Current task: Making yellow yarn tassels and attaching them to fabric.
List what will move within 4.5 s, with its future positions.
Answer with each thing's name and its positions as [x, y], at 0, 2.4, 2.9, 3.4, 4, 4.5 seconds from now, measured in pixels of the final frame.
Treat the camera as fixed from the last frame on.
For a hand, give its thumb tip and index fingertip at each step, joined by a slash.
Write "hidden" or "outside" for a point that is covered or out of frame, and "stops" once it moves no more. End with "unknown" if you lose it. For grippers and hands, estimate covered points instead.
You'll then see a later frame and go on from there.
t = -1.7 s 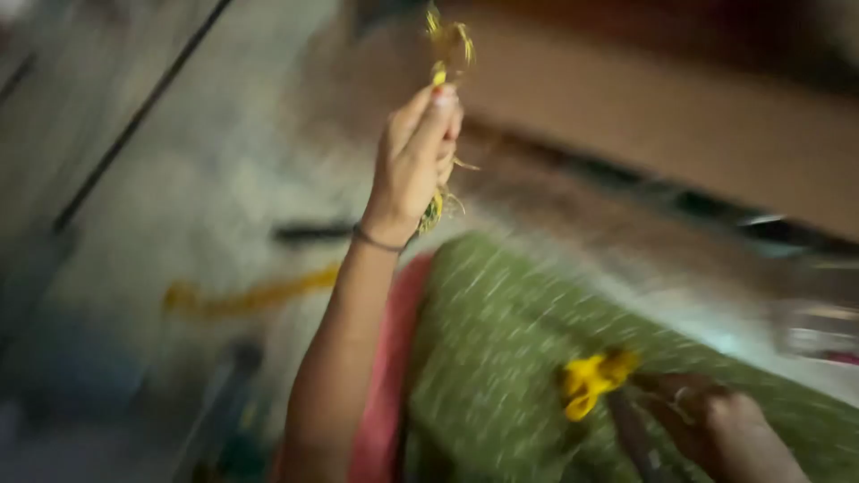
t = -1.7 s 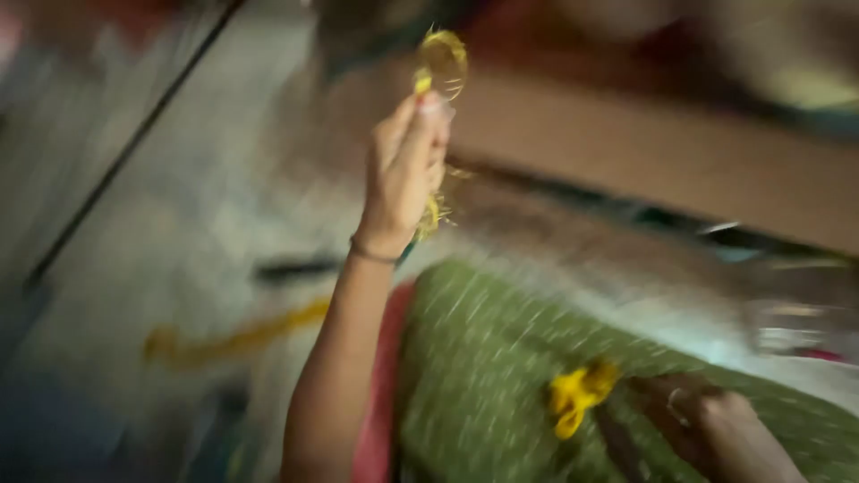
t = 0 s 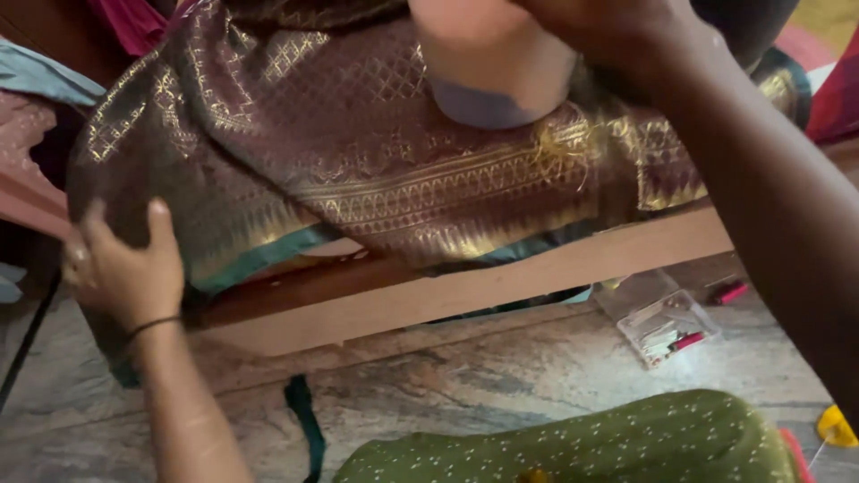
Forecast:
pink plastic container: [494, 56] [385, 83] stops
round black pot: [745, 30] hidden hidden [549, 91] stops
maroon and gold saree: [362, 154] hidden hidden hidden [274, 211] [274, 211]

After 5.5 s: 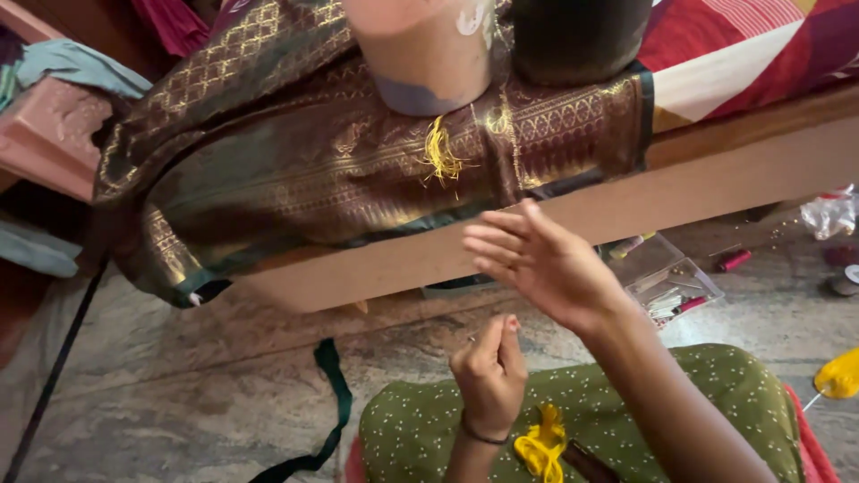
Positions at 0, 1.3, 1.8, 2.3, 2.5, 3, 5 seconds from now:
left hand: [508, 320]/[512, 324] [459, 392]/[462, 382] [571, 457]/[568, 457] outside [469, 426]/[479, 405] outside [500, 366]/[501, 364]

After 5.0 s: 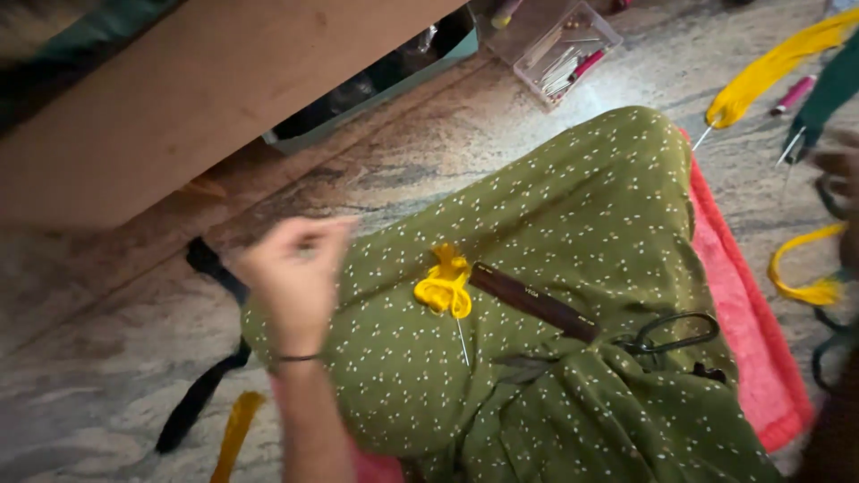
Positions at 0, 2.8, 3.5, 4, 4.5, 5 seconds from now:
short yellow yarn bundle on a needle: [444, 284] [444, 284] [444, 284] [424, 316] [420, 307] [440, 311]
left hand: [335, 223]/[336, 219] [397, 271]/[392, 256] [390, 366]/[388, 348] [414, 369]/[410, 319] [461, 361]/[468, 336] [439, 335]/[438, 310]
right hand: [779, 185]/[775, 141] [822, 235]/[825, 218] [471, 396]/[435, 370] [438, 362]/[425, 347] [456, 360]/[422, 333] [456, 368]/[432, 343]

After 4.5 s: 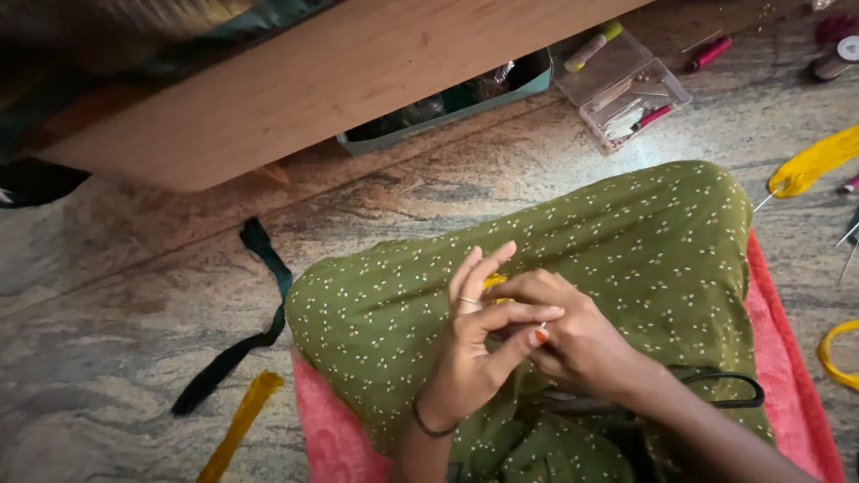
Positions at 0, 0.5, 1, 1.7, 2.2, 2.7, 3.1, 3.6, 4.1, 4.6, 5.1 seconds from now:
short yellow yarn bundle on a needle: [494, 286] [507, 294] [529, 284] [715, 169] [820, 99] [666, 236] [652, 237] [631, 219] [619, 240] [615, 246] [613, 246]
dark brown comb: [565, 333] [565, 333] [565, 333] [707, 289] outside [728, 245] [770, 178] [690, 169] [668, 213] [630, 241] [592, 269]
left hand: [539, 331]/[549, 310] [519, 306]/[519, 285] [560, 250]/[569, 227] outside outside [622, 275]/[639, 272] [595, 270]/[615, 267] [586, 267]/[601, 258] [567, 282]/[582, 274] [558, 297]/[572, 288] [555, 297]/[573, 284]
right hand: [523, 338]/[498, 306] [524, 343]/[507, 315] [587, 300]/[582, 261] [626, 380]/[602, 335] outside [720, 285]/[724, 254] [740, 242]/[735, 228] [705, 217]/[702, 216] [715, 237]/[726, 226] [707, 260]/[712, 243] [663, 283]/[655, 256]

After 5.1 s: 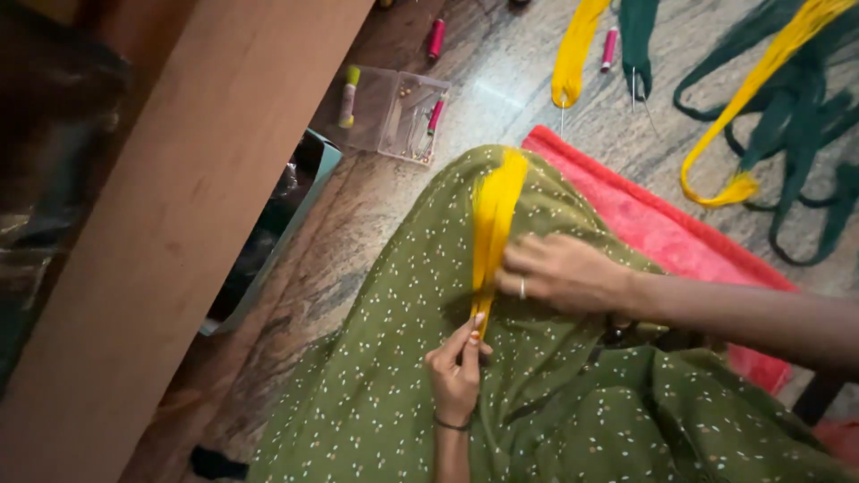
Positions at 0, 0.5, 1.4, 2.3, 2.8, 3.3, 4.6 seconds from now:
short yellow yarn bundle on a needle: [494, 235] [496, 250] [500, 240] [508, 189] [499, 215] [488, 227] [443, 237]
dark brown comb: [476, 291] [517, 158] [594, 97] [526, 228] [487, 240] [497, 153] [484, 314]
left hand: [471, 333]/[476, 311] [456, 332]/[453, 309] [466, 305]/[457, 283] [500, 266]/[506, 245] [468, 305]/[471, 282] [452, 307]/[451, 282] [395, 271]/[388, 235]
right hand: [533, 265]/[508, 251] [556, 182]/[552, 173] [620, 131]/[621, 127] [584, 225]/[570, 199] [544, 222]/[525, 210] [534, 179]/[518, 165] [400, 185]/[396, 189]

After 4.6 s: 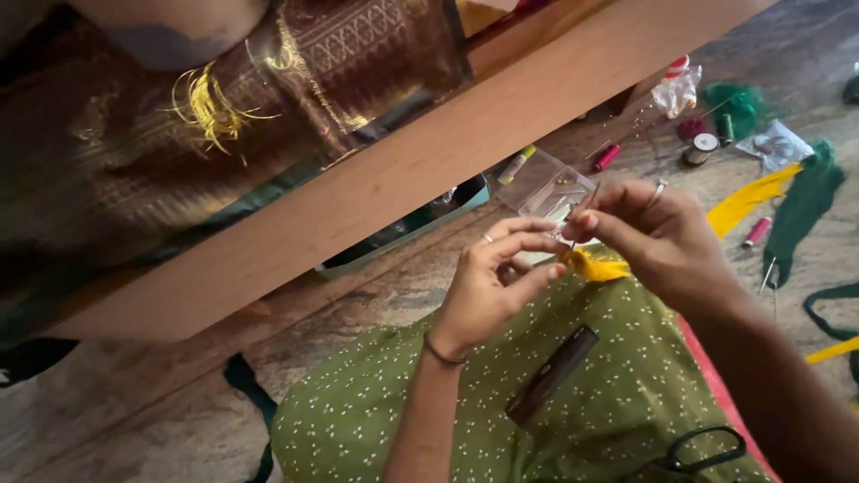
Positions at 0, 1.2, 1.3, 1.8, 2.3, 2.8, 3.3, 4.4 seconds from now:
short yellow yarn bundle on a needle: [597, 266] [581, 232] [592, 220] [643, 161] [573, 153] [427, 219] [538, 168] [581, 155]
left hand: [555, 270]/[561, 247] [597, 308]/[603, 299] [586, 312]/[587, 314] [546, 192]/[552, 168] [545, 104]/[546, 91] [422, 164]/[428, 155] [472, 261]/[476, 255] [461, 137]/[466, 134]
right hand: [587, 222]/[580, 224] [588, 119]/[576, 117] [621, 76]/[611, 76] [645, 69]/[642, 65] [559, 7]/[553, 11] [399, 99]/[402, 102] [566, 62]/[557, 57] [608, 132]/[604, 123]

